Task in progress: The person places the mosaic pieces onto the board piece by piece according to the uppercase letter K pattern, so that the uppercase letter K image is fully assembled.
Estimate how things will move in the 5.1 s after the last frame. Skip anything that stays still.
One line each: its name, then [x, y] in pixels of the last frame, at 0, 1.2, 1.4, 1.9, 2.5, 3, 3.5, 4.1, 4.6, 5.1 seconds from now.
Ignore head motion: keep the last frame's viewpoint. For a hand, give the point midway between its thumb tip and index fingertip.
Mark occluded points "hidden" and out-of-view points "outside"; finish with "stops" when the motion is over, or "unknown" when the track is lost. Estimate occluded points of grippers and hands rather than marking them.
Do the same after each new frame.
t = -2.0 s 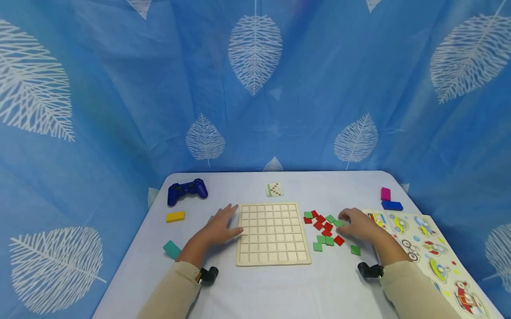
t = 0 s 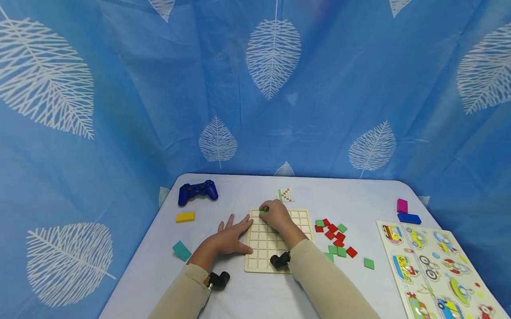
green square tile: [319, 222] [315, 220] [290, 217] [260, 219] [262, 220] stops
green square tile: [342, 228] [342, 228] [342, 228] [342, 228] [342, 228] [342, 228] [342, 228] [344, 225] [284, 220] [265, 228]
right hand: [260, 214] [313, 222] [289, 219] [261, 220] [265, 224] [272, 217] [340, 225] [343, 229] [284, 222] [265, 232]

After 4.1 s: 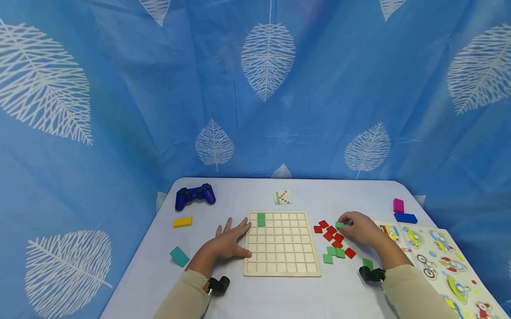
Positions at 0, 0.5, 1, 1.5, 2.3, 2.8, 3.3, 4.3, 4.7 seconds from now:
green square tile: [340, 225] [281, 221] [262, 229] stops
green square tile: [328, 259] [328, 259] [328, 259] [328, 259] [328, 257] [282, 243] [261, 238] stops
right hand: [339, 229] [281, 222] [262, 233] [268, 230] [326, 261] [282, 245] [260, 244] [334, 256] [339, 258]

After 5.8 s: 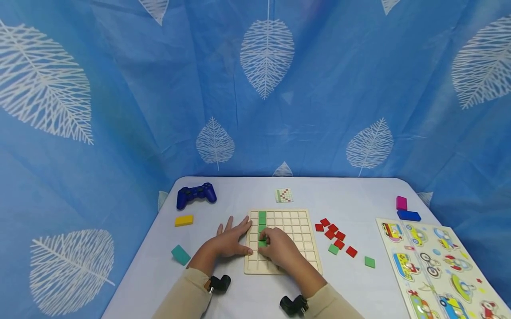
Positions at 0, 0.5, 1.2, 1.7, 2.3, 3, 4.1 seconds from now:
green square tile: [333, 249] [333, 249] [333, 248] [309, 244] [264, 253] stops
right hand: [261, 248] [277, 242] [333, 252] [308, 247] [263, 257] [261, 258] [365, 261]

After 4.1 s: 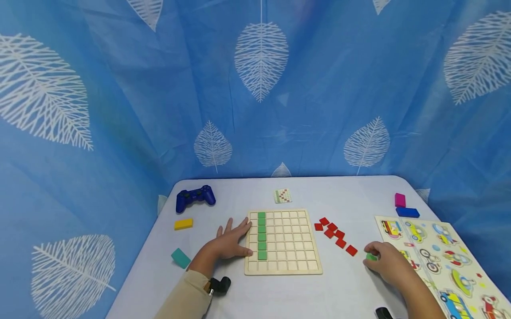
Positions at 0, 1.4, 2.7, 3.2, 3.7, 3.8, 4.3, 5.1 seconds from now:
green square tile: [371, 257] [262, 264] stops
red square tile: [332, 227] [332, 227] [332, 227] [322, 221] [271, 233] [270, 235] stops
right hand: [365, 259] [258, 270] [335, 228] [326, 222] [274, 231] [273, 234] [272, 239] [327, 225]

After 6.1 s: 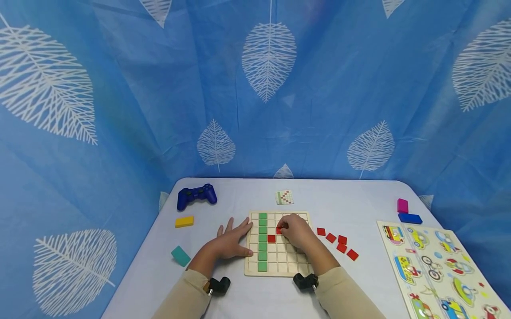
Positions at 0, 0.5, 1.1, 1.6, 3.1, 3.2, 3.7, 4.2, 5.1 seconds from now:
red square tile: [321, 231] [322, 231] [322, 230] [304, 219] [288, 223] stops
red square tile: [331, 237] hidden hidden hidden [330, 236] [331, 235] [307, 215] [294, 215] [295, 216]
right hand: [280, 231] [319, 224] [327, 231] [310, 221] [334, 240] [334, 239] [312, 217] [298, 214] [348, 240]

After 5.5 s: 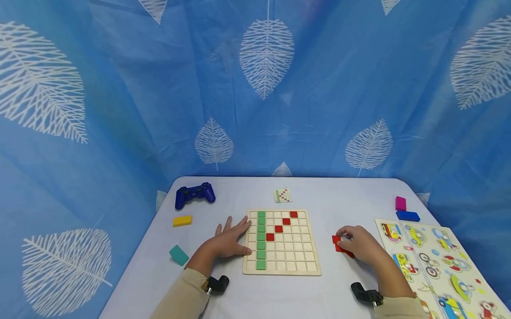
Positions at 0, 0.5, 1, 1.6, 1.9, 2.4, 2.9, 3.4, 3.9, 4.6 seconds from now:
red square tile: [336, 239] [330, 234] [281, 243] stops
red square tile: [339, 248] [339, 248] [339, 248] [339, 248] [339, 249] [339, 250] [335, 244] [291, 250] [289, 255] [289, 255]
right hand: [339, 242] [332, 236] [284, 245] [282, 249] [302, 238] [341, 254] [337, 247] [294, 251] [291, 257] [330, 241]

